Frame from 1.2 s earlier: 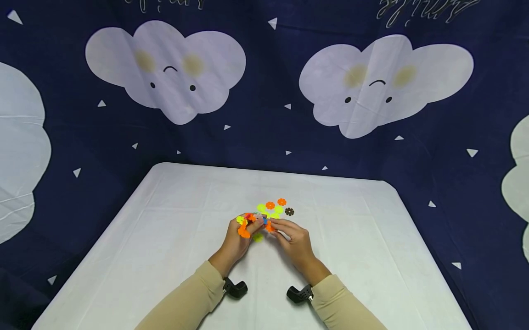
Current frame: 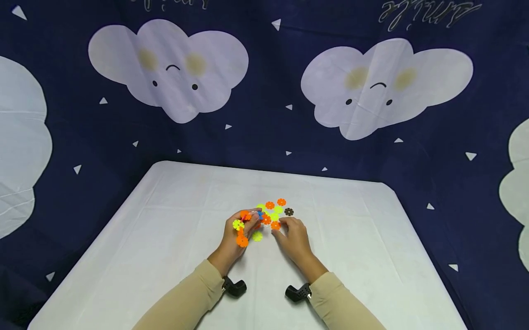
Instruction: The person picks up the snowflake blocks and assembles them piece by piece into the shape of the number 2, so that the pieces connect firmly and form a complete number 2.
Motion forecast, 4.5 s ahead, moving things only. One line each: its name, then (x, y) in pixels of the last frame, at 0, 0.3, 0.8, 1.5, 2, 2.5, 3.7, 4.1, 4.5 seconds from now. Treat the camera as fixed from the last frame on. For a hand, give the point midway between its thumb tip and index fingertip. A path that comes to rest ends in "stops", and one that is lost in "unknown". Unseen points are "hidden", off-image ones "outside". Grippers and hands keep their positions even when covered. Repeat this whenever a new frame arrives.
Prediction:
orange snowflake block: (275, 225) (277, 227) (275, 221) (273, 224) (272, 222) (270, 218) stops
yellow snowflake block: (257, 237) (257, 237) (257, 237) (257, 237) (257, 237) (257, 236) (277, 217) stops
right hand: (277, 226) (275, 228) (277, 223) (275, 225) (275, 223) (258, 236) (279, 220) (277, 222) (276, 223)

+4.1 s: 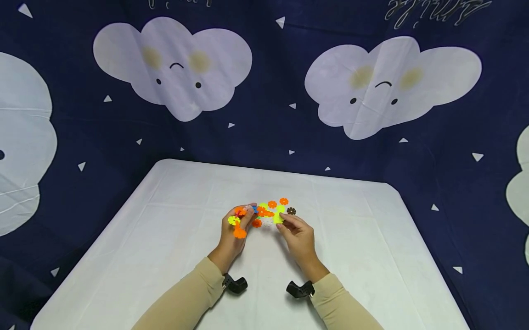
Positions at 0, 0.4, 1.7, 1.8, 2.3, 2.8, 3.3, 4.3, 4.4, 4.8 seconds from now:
orange snowflake block: (269, 214) (269, 216) (265, 213) (265, 214) (263, 213) (261, 212) stops
yellow snowflake block: (278, 218) (276, 219) (273, 217) (273, 218) (270, 215) stops
right hand: (279, 221) (278, 222) (268, 226) (268, 224) (277, 223) (279, 223) (278, 223) (279, 220) (279, 220) (260, 228)

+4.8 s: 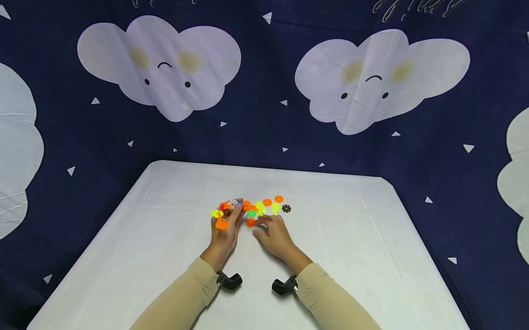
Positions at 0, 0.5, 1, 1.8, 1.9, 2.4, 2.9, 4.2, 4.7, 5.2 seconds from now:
orange snowflake block: (250, 222) (263, 228) (275, 221) (276, 216) (275, 217) (274, 221) (271, 224) (269, 215) stops
brown snowflake block: (286, 208) (286, 208) (286, 208) (286, 208) (286, 208) (286, 208) (286, 208) (280, 218) (277, 220) (276, 220)
right hand: (254, 227) (254, 230) (278, 222) (278, 218) (277, 219) (277, 221) (273, 225) (282, 219) stops

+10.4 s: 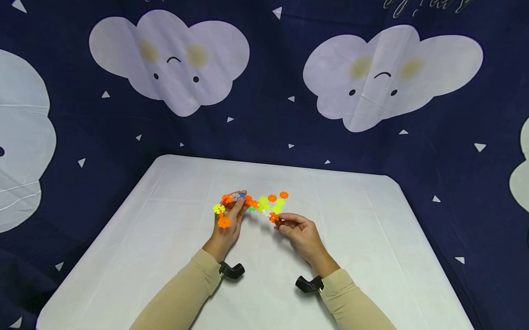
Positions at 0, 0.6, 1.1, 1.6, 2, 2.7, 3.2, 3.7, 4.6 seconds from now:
multicolored snowflake block chain: (241, 196) (240, 196) (241, 196) (241, 196) (243, 197) (253, 206) (256, 208) (263, 210) (291, 195)
orange snowflake block: (249, 200) (247, 200) (247, 200) (248, 201) (249, 203) (252, 213) (253, 216) (265, 211) (287, 202)
orange snowflake block: (255, 204) (254, 204) (253, 205) (254, 206) (253, 209) (250, 220) (251, 223) (254, 224) (283, 208)
yellow snowflake block: (261, 208) (260, 208) (258, 209) (259, 211) (258, 214) (247, 228) (248, 231) (249, 233) (279, 215)
white snowflake block: (267, 213) (266, 212) (263, 215) (264, 216) (263, 221) (245, 236) (244, 239) (245, 238) (276, 221)
orange snowflake block: (274, 217) (272, 217) (271, 220) (270, 222) (269, 228) (243, 245) (240, 248) (240, 247) (270, 227)
brown snowflake block: (279, 223) (278, 223) (276, 226) (276, 229) (274, 235) (239, 254) (236, 256) (234, 254) (267, 234)
left hand: (243, 195) (242, 195) (241, 194) (241, 195) (243, 194) (254, 199) (255, 202) (258, 205) (272, 230)
right hand: (280, 223) (280, 223) (273, 212) (273, 207) (275, 210) (275, 208) (259, 217) (257, 216) (287, 200)

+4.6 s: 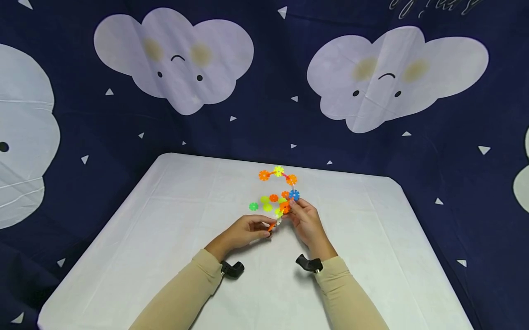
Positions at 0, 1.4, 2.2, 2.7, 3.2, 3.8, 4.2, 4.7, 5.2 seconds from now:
multicolored snowflake block chain: (293, 195) (258, 171) (269, 177) (277, 182) (266, 174) (264, 174) (265, 176) (268, 176) (269, 177)
orange snowflake block: (289, 202) (258, 177) (267, 183) (275, 189) (266, 181) (263, 182) (264, 182) (267, 184) (268, 185)
orange snowflake block: (285, 208) (258, 184) (267, 191) (273, 196) (264, 188) (262, 188) (263, 190) (265, 190) (266, 192)
yellow snowflake block: (281, 214) (258, 192) (265, 198) (271, 203) (262, 196) (261, 196) (262, 197) (264, 199) (265, 200)
white snowflake block: (278, 221) (257, 198) (262, 204) (268, 208) (261, 201) (259, 202) (259, 202) (261, 204) (264, 207)
orange snowflake block: (272, 226) (258, 207) (262, 212) (265, 217) (261, 210) stops
brown snowflake block: (269, 234) (258, 213) (260, 218) (261, 221) (256, 215) (255, 215) (256, 216) stops
yellow snowflake block: hidden (275, 211) (267, 215) (267, 220) (266, 212) (264, 213) (265, 215) stops
yellow snowflake block: (268, 207) (268, 207) (268, 207) (268, 207) (268, 207) (268, 207) (273, 212) (274, 215) (278, 214)
left hand: (274, 229) (261, 209) (265, 215) (267, 220) (262, 212) (261, 212) (262, 213) stops
right hand: (289, 200) (278, 209) (270, 216) (269, 221) (274, 211) (267, 209) (271, 213) (275, 216) (279, 215)

